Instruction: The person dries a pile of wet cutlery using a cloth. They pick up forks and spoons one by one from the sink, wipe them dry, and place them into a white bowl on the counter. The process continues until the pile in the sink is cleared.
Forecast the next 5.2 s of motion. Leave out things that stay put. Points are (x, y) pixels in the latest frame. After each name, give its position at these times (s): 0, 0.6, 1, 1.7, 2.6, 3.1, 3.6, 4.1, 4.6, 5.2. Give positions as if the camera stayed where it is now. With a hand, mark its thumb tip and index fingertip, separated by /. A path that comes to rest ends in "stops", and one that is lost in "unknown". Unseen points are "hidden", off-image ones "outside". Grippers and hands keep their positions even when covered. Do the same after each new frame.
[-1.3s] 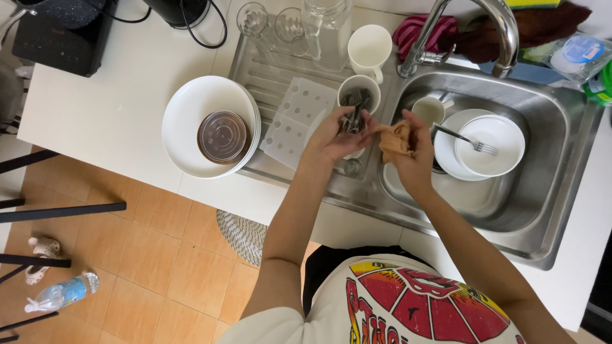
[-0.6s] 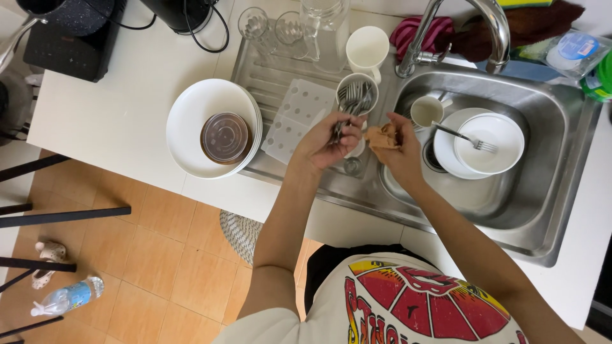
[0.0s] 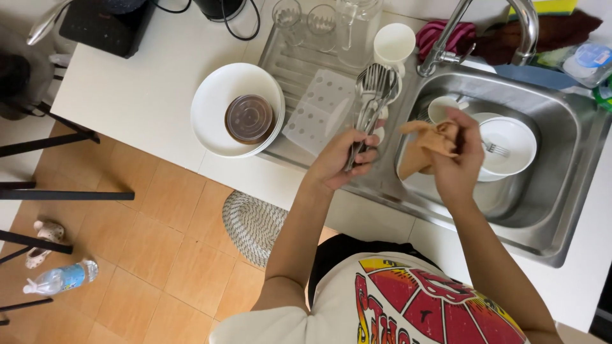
bunch of metal forks and spoons: (369, 110) (323, 168) (250, 167) (231, 106) (244, 105) (253, 118) stops
orange cloth: (427, 145) (370, 188) (309, 186) (259, 142) (290, 158) (427, 188) (504, 209) (507, 208) (499, 209) (494, 191)
single metal fork: (486, 145) (486, 145) (486, 145) (486, 145) (486, 145) (486, 145) (486, 145) (490, 142) (514, 145) (522, 188)
left hand: (364, 134)/(383, 124) (330, 196)/(332, 201) (267, 186)/(270, 184) (236, 130)/(229, 119) (250, 141)/(232, 115) (410, 200)/(408, 158) (515, 193)/(504, 179) (468, 137)/(473, 129) (485, 150)/(481, 147) (481, 207)/(480, 197)
right hand: (425, 144)/(446, 115) (374, 178)/(382, 152) (308, 182)/(309, 152) (253, 143)/(258, 117) (298, 159)/(306, 129) (437, 194)/(449, 158) (527, 207)/(504, 191) (551, 209)/(528, 193) (528, 212)/(515, 201) (495, 196)/(498, 181)

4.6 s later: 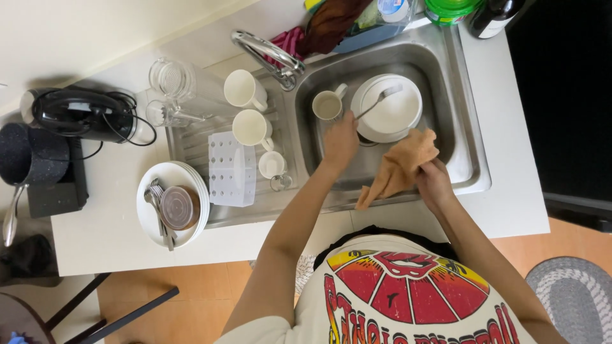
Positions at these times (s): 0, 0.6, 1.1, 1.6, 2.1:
orange cloth: (400, 165) (383, 153) (397, 152) (410, 138) (365, 170)
single metal fork: (375, 103) (386, 145) (378, 171) (382, 174) (378, 149)
left hand: (356, 122)/(352, 120) (365, 181)/(362, 171) (362, 189)/(362, 183) (368, 196)/(366, 204) (369, 184)/(378, 192)
right hand: (422, 155)/(411, 149) (385, 158)/(382, 141) (401, 153)/(396, 136) (425, 132)/(420, 129) (386, 164)/(380, 155)

